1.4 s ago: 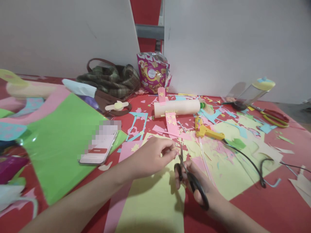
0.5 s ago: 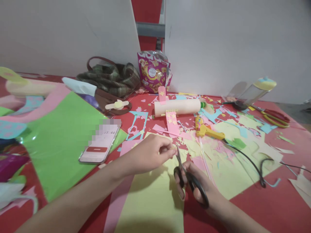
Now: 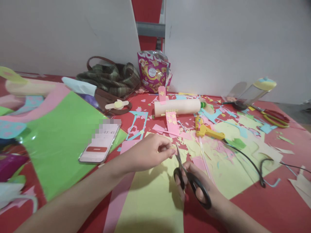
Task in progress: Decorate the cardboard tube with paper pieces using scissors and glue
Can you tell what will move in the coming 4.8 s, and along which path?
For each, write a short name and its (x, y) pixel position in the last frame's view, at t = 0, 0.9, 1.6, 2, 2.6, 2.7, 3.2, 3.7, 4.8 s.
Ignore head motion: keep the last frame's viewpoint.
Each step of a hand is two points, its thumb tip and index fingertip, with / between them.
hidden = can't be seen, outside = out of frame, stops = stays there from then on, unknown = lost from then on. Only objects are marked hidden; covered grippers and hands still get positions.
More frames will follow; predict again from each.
left hand: (174, 150)/(164, 158) (174, 150)/(165, 158) (177, 149)/(168, 159) (177, 149)/(169, 160) (179, 150)/(173, 162) (180, 150)/(175, 161) (182, 149)/(176, 161) (185, 151)/(179, 164) (184, 152)/(180, 165)
right hand: (201, 196)/(187, 179) (198, 195)/(186, 178) (197, 194)/(187, 177) (198, 195)/(188, 178) (198, 189)/(187, 176) (198, 187)/(186, 175) (200, 188)/(186, 174) (201, 184)/(185, 173) (199, 190)/(186, 176)

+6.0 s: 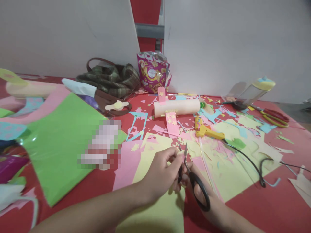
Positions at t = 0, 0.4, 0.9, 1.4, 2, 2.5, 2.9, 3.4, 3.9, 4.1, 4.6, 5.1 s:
black-handled scissors: (190, 175) (189, 175) (189, 175) (189, 176) (186, 173) (201, 161) (202, 162) (200, 164) (204, 162) (204, 162) (201, 163) (191, 171)
small yellow paper piece: (182, 153) (183, 153) (182, 153) (182, 154) (182, 153) (187, 166) (187, 169) (187, 167) (189, 163) (189, 163) (187, 162) (178, 144)
left hand: (184, 154)/(182, 169) (184, 155)/(182, 169) (185, 156)/(182, 170) (185, 156)/(181, 169) (184, 154)/(179, 167) (187, 170)/(182, 180) (186, 173)/(180, 181) (185, 167)/(185, 176) (190, 164)/(187, 174) (188, 165)/(187, 176) (186, 161)/(182, 171) (179, 145)/(175, 156)
right hand: (196, 187)/(182, 172) (194, 184)/(184, 176) (194, 182)/(185, 179) (193, 183)/(185, 180) (188, 180)/(186, 177) (191, 165)/(199, 161) (189, 168)/(199, 161) (187, 170)/(197, 162) (190, 166)/(201, 161) (190, 166)/(201, 161) (189, 167)/(198, 162) (196, 184)/(189, 173)

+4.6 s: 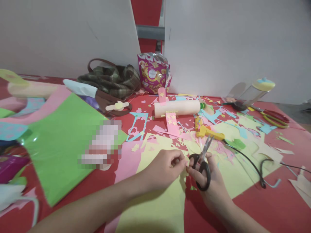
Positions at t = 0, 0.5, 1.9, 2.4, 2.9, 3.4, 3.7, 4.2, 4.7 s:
black-handled scissors: (202, 164) (192, 171) (188, 175) stops
small yellow paper piece: (187, 162) (178, 144) (181, 150) stops
left hand: (187, 161)/(183, 171) (179, 146)/(175, 156) (180, 150)/(177, 162) (179, 151)/(174, 162) (178, 150)/(173, 161) (177, 150)/(172, 160) (179, 150)/(173, 161) (181, 150)/(177, 161) (182, 151)/(179, 162)
right hand: (189, 167)/(199, 162) (197, 184)/(190, 173) (195, 188)/(186, 177) (197, 188)/(188, 179) (194, 187)/(188, 179) (192, 186)/(187, 178) (193, 186)/(187, 179) (193, 184)/(187, 176) (193, 183)/(186, 178)

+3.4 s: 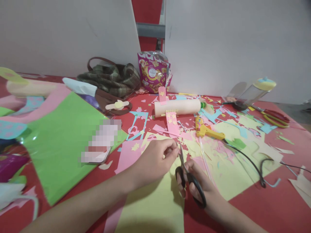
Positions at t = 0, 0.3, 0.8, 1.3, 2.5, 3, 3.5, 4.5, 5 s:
black-handled scissors: (186, 173) (186, 174) (187, 172) (188, 173) (188, 179) (188, 180) (189, 180) (186, 180) (197, 165)
small yellow paper piece: (179, 148) (179, 148) (180, 148) (181, 149) (181, 157) hidden hidden hidden (184, 161)
left hand: (178, 149)/(173, 159) (179, 150)/(173, 160) (181, 150)/(177, 161) (182, 150)/(179, 162) (180, 155)/(177, 168) (179, 157)/(176, 170) (180, 157)/(177, 170) (180, 158)/(176, 171) (183, 156)/(178, 168)
right hand: (192, 185)/(187, 178) (193, 185)/(187, 178) (194, 183)/(187, 175) (193, 182)/(186, 177) (190, 184)/(182, 184) (188, 186)/(178, 177) (188, 186)/(177, 176) (184, 184)/(179, 183) (190, 171)/(193, 167)

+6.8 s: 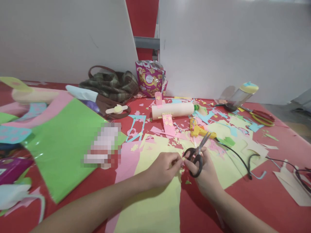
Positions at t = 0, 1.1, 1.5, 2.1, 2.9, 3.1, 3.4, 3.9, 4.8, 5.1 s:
black-handled scissors: (197, 155) (196, 156) (191, 160) (195, 156) (185, 167) (183, 171) stops
small yellow paper piece: (183, 159) (183, 161) (182, 165) (184, 161) (172, 140) (172, 143) (175, 148) (175, 149) (174, 150) (173, 149)
left hand: (183, 161)/(181, 171) (183, 162)/(180, 174) (179, 164)/(173, 174) (183, 163)/(177, 174) (172, 141)/(164, 154) (173, 143)/(165, 156) (175, 147)/(168, 160) (176, 149)/(169, 161) (173, 151)/(165, 161) (172, 151)/(163, 161)
right hand: (185, 159)/(195, 156) (184, 161)/(194, 157) (181, 166)/(190, 160) (182, 162)/(192, 157) (188, 178)/(184, 167) (188, 184)/(180, 171) (190, 184)/(180, 171) (191, 183)/(181, 171) (188, 182)/(181, 172) (188, 180)/(182, 173)

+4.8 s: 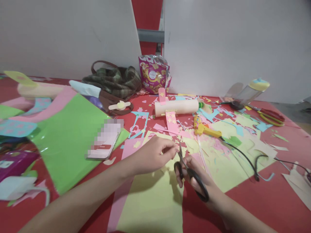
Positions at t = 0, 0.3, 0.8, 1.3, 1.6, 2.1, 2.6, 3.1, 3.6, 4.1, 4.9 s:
small yellow paper piece: (178, 148) (177, 147) (177, 146) (177, 146) (177, 147) (179, 148) (180, 148) (180, 149) (180, 150) (181, 152) (183, 155)
left hand: (177, 149)/(169, 160) (176, 149)/(167, 159) (176, 148)/(168, 158) (177, 148)/(170, 158) (179, 148)/(171, 160) (181, 147)/(175, 161) (182, 149)/(177, 162) (181, 150)/(176, 164) (182, 150)/(176, 167) (182, 152)/(178, 170) (181, 155)/(176, 172)
right hand: (193, 182)/(185, 171) (193, 180)/(186, 172) (191, 178)/(186, 172) (190, 177)/(187, 172) (191, 176)/(186, 172) (192, 175)/(187, 173) (190, 173)/(186, 172) (190, 174)/(186, 173) (187, 175)/(184, 176) (187, 177)/(184, 179) (184, 178)/(180, 176)

